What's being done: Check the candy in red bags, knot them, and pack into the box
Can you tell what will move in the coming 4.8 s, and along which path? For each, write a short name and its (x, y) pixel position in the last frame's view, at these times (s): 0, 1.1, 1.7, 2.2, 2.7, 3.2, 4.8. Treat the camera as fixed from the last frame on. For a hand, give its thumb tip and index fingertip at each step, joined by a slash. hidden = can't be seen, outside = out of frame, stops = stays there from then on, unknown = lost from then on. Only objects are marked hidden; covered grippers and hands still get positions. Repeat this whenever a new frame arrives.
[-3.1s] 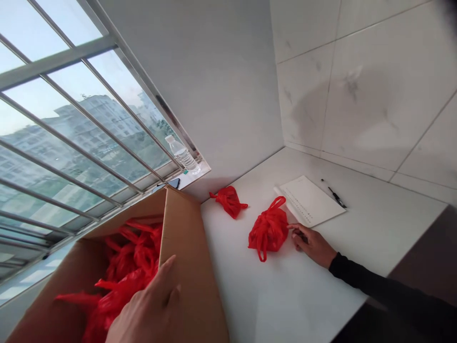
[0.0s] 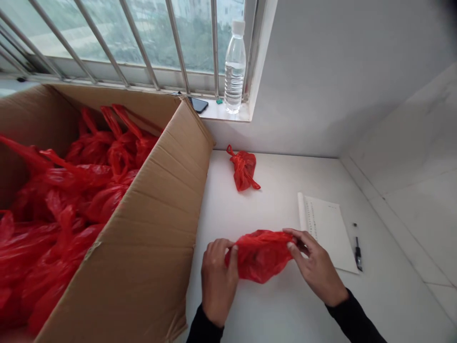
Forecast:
larger red plastic bag of candy: (261, 255) (278, 269) (269, 272) (266, 275) (265, 277) (268, 276) (254, 276)
left hand: (235, 248)/(239, 252) (250, 267)/(250, 250) (238, 265)/(246, 260) (236, 263)/(245, 263) (235, 275)/(226, 248) (233, 293)/(241, 272) unknown
right hand: (289, 243)/(282, 233) (302, 264)/(301, 249) (307, 272)/(306, 252) (271, 269)/(257, 259) (277, 268)/(272, 269) (280, 266)/(270, 251) (276, 247)/(273, 255)

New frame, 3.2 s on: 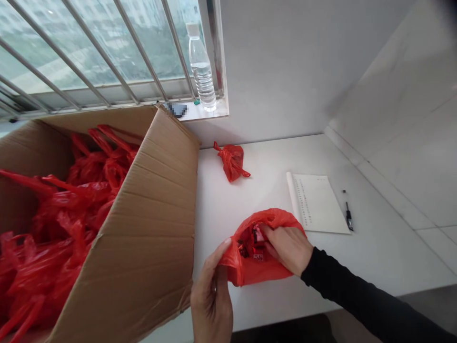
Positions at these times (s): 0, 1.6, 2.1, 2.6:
larger red plastic bag of candy: (260, 250) (253, 255) (252, 263) (252, 262)
right hand: (271, 240)/(262, 229) (267, 225)/(266, 233) (249, 243)/(247, 240) (256, 243)/(253, 235)

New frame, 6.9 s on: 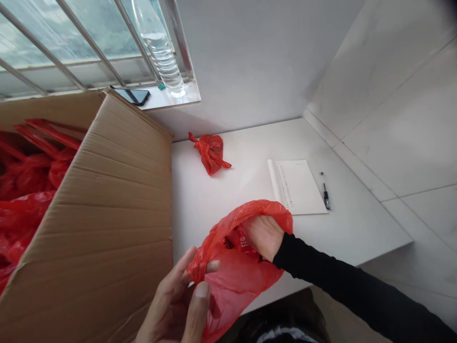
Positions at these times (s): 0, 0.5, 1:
right hand: (243, 233)/(241, 236) (238, 243)/(235, 239) (270, 229)/(267, 231)

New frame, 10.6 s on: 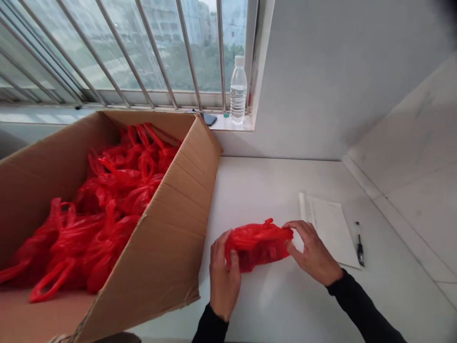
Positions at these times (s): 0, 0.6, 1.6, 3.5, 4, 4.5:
smaller red plastic bag of candy: (258, 245) (265, 249) (273, 248) (249, 254) (248, 252) (255, 252)
left hand: (233, 248)/(232, 230) (234, 248)/(235, 235) (246, 255)/(232, 252) (230, 255)/(221, 231) (226, 256)/(213, 231) (229, 258)/(221, 234)
right hand: (289, 239)/(283, 229) (302, 236)/(303, 246) (313, 264)/(304, 260) (243, 237)/(242, 244) (246, 237)/(247, 243) unknown

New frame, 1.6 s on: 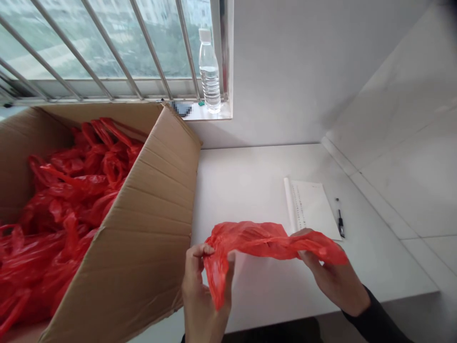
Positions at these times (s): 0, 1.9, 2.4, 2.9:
smaller red plastic bag of candy: (257, 241) (234, 251) (233, 249) (236, 251)
left hand: (229, 255)/(214, 253) (209, 260)/(197, 234) (205, 262)/(189, 236) (208, 263)/(197, 238)
right hand: (297, 250)/(289, 247) (229, 233)/(228, 241) (232, 233)/(233, 239) unknown

